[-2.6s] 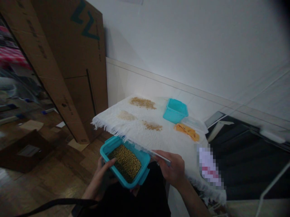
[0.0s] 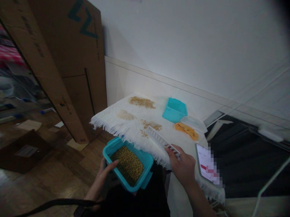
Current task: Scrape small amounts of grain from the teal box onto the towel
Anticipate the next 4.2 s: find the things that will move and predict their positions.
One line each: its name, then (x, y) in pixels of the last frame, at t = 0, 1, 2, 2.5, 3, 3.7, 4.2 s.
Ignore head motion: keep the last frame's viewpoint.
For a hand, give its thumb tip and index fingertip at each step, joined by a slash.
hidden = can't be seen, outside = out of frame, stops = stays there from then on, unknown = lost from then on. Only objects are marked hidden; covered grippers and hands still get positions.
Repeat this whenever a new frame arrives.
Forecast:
white slotted plastic scraper: (162, 143) (155, 147) (155, 134) (148, 144) (168, 132) (167, 137) (165, 141)
right hand: (167, 148)/(166, 146) (162, 151)/(158, 149) (161, 136)/(159, 136) (156, 146)/(151, 146) (175, 137)/(175, 136) (172, 141)/(171, 140) (170, 146)/(170, 145)

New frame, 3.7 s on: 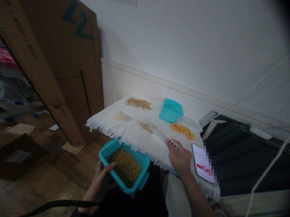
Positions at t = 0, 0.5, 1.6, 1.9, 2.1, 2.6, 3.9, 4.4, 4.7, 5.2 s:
white slotted plastic scraper: (164, 138) (161, 142) (159, 149) (158, 151) (156, 154) (164, 137) (159, 138) (159, 137) (158, 139) (155, 139)
right hand: (168, 141)/(167, 141) (166, 146)/(166, 145) (163, 156)/(163, 155) (163, 158)/(162, 157) (161, 160)/(159, 158) (169, 143)/(169, 144) (163, 143)/(164, 144) (163, 142)/(163, 143) (161, 143)/(161, 145) (159, 143)/(159, 146)

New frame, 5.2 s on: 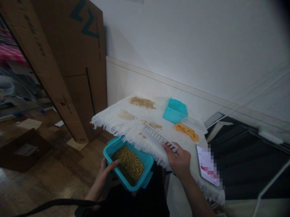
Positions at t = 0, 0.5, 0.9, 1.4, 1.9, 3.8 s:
white slotted plastic scraper: (159, 139) (156, 137) (152, 142) (160, 139) (164, 135) (157, 128)
right hand: (164, 143)/(163, 145) (161, 142)/(160, 142) (158, 145)/(155, 145) (165, 143)/(165, 145) (171, 133)/(171, 135) (163, 130)/(163, 133)

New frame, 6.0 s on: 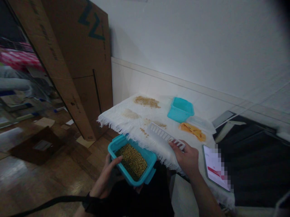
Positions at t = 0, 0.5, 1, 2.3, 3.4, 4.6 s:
white slotted plastic scraper: (164, 137) (164, 139) (162, 141) (158, 132) (153, 136) (172, 129)
right hand: (170, 142)/(170, 143) (170, 142)/(169, 144) (168, 145)/(167, 146) (164, 134)/(165, 137) (159, 138)/(158, 139) (175, 133)/(175, 136)

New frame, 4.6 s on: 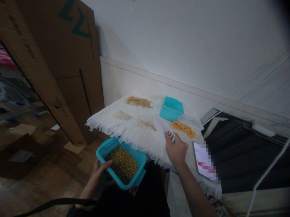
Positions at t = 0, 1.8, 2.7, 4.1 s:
white slotted plastic scraper: (164, 129) (155, 129) (159, 141) (157, 157)
right hand: (167, 132)/(167, 135) (160, 132)/(161, 134) (164, 145)/(164, 144) (164, 158)/(160, 157)

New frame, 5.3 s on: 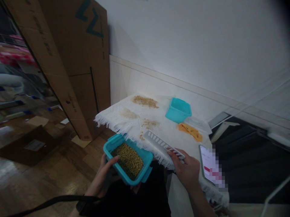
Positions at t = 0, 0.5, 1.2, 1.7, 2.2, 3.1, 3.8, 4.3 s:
white slotted plastic scraper: (163, 146) (156, 147) (166, 137) (165, 137) (162, 138) (161, 131) (153, 128) (150, 129)
right hand: (169, 151)/(168, 150) (163, 150)/(160, 150) (171, 141)/(171, 142) (170, 141)/(170, 143) (167, 142)/(166, 143) (165, 137)/(165, 137) (158, 131)/(157, 132) (156, 133)/(155, 133)

